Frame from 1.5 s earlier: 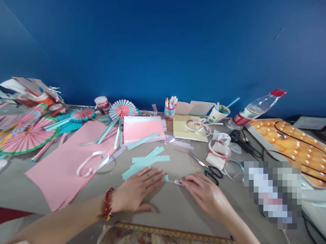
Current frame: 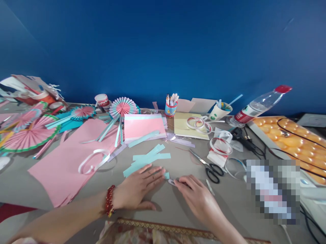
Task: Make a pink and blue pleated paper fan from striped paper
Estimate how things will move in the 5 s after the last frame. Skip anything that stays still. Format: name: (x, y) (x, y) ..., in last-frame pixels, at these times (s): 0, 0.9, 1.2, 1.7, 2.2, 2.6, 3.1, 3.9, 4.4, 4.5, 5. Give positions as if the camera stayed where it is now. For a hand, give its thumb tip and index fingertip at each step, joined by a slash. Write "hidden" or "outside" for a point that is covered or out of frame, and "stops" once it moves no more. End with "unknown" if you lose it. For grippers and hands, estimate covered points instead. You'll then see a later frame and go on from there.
lavender craft knife: (173, 182) (168, 182) (167, 183) (158, 183) (172, 179) (180, 178) (180, 178) (169, 180) (169, 180) (169, 180) (164, 181)
light blue paper strip: (166, 176) (160, 176) (160, 176) (159, 176) (171, 173) stops
left hand: (156, 211)/(166, 177) (146, 207)/(158, 175) (146, 208)/(158, 175) (146, 208)/(157, 175) (163, 210)/(172, 173) (155, 171)/(170, 167) unknown
right hand: (184, 187)/(173, 184) (178, 187)/(168, 183) (177, 188)/(167, 184) (168, 187)/(159, 184) (182, 184)/(173, 182) (192, 182)/(182, 182) (192, 184)/(181, 180) (180, 184)/(171, 183) (180, 184)/(171, 184) (179, 184)/(170, 183) (174, 185)/(166, 184)

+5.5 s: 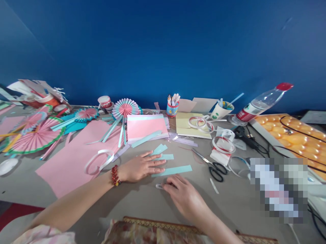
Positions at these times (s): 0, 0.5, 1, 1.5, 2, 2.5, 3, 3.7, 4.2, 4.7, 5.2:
lavender craft knife: (160, 186) (193, 154) (186, 155) (185, 155) (187, 157) (186, 156) (206, 167) stops
pink paper sheet with striped edges: (147, 127) (147, 127) (147, 127) (147, 127) (149, 128) (155, 124) (162, 175) (164, 174) (163, 175) (164, 174) (173, 161)
light blue paper strip: (172, 171) (169, 169) (153, 151) (147, 149) (147, 149) (147, 149) hidden hidden hidden hidden hidden
left hand: (151, 172)/(166, 172) (159, 177)/(158, 170) (145, 168)/(152, 158) (141, 130)/(144, 119) (145, 114)/(150, 114) (141, 112)/(142, 112) (163, 158)/(162, 152) (164, 218)/(175, 183) (106, 176)/(112, 170) (136, 174)/(136, 157) (148, 163)/(150, 166)
right hand: (171, 189)/(164, 191) (202, 158)/(195, 152) (194, 159)/(187, 155) (190, 159)/(186, 155) (190, 160)/(186, 155) (192, 159)/(187, 155) (193, 159)/(187, 154) (182, 169)/(175, 166) (186, 163)/(187, 157) (186, 164)/(183, 151) (198, 149)/(200, 137)

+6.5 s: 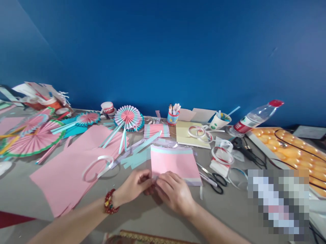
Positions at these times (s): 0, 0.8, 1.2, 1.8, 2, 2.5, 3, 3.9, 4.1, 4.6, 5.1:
pink paper sheet with striped edges: (175, 166) (175, 165) (174, 165) (173, 166) (176, 165) (161, 166) (162, 190) stops
long light blue paper strip: (147, 142) (147, 142) (147, 142) (147, 142) (147, 142) (147, 142) (147, 142) (153, 138) (156, 137) (166, 172) (157, 191)
white tape backing strip: hidden hidden hidden hidden (169, 184) (206, 157) (225, 127) (195, 150) stops
left hand: (157, 179)/(151, 185) (153, 185)/(156, 189) (153, 185)/(156, 189) (154, 185)/(155, 192) (154, 184)/(155, 191) (137, 181)/(138, 192) (136, 209)/(133, 224) (151, 140)/(149, 139) (150, 136)/(151, 137) (163, 173)/(164, 174) (142, 188)/(139, 191)
right hand: (159, 187)/(156, 186) (161, 184)/(159, 186) (162, 183)/(158, 185) (162, 184)/(159, 187) (165, 179)/(163, 184) (231, 148)/(229, 148) (239, 127)/(238, 126) (193, 164)/(186, 161) (189, 162)/(183, 156) (172, 174)/(169, 177) (173, 186)/(177, 195)

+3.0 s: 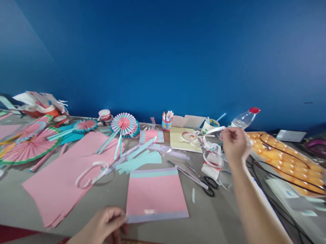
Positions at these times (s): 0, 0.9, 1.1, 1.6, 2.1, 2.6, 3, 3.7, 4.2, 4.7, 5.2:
long light blue paper strip: (142, 148) (148, 144) (150, 142) (158, 175) (151, 194) (148, 198) (146, 206) (145, 211) stops
white tape backing strip: (213, 131) (187, 154) stops
left hand: (130, 214)/(126, 231) (146, 145)/(145, 145) (145, 141)/(146, 142) (156, 176)/(157, 177) (136, 193)/(133, 195) (132, 196)/(130, 200) (132, 200)/(130, 203) (132, 208)/(129, 211) stops
right hand: (224, 131)/(224, 131) (185, 167)/(179, 165) (182, 165)/(176, 160) (164, 177)/(162, 180) (166, 189)/(170, 198) (163, 194)/(163, 200) (162, 198)/(166, 205) (164, 204)/(167, 205) stops

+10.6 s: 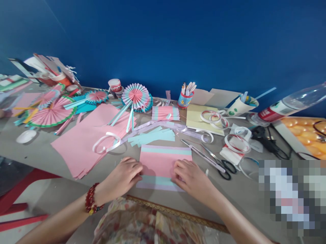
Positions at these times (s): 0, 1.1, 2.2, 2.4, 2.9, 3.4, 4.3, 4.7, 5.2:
long light blue paper strip: (156, 181) (166, 183) stops
light blue paper strip: hidden hidden (145, 138) (145, 138) (150, 137) (153, 133) (165, 138) (169, 146) (157, 140)
left hand: (143, 175)/(139, 177) (156, 208)/(163, 187) (138, 191)/(144, 186) (137, 148)/(141, 143) (146, 138)/(146, 137) (147, 139)/(149, 138) (158, 143)/(158, 145) (160, 142)/(161, 144) (154, 136)/(154, 135)
right hand: (173, 178)/(177, 179) (176, 178)/(178, 176) (187, 184)/(183, 185) (186, 182)/(183, 184) (186, 177)/(185, 182) (197, 168)/(192, 170) (195, 171)/(187, 167) (182, 160)/(180, 149) (168, 123)/(169, 119)

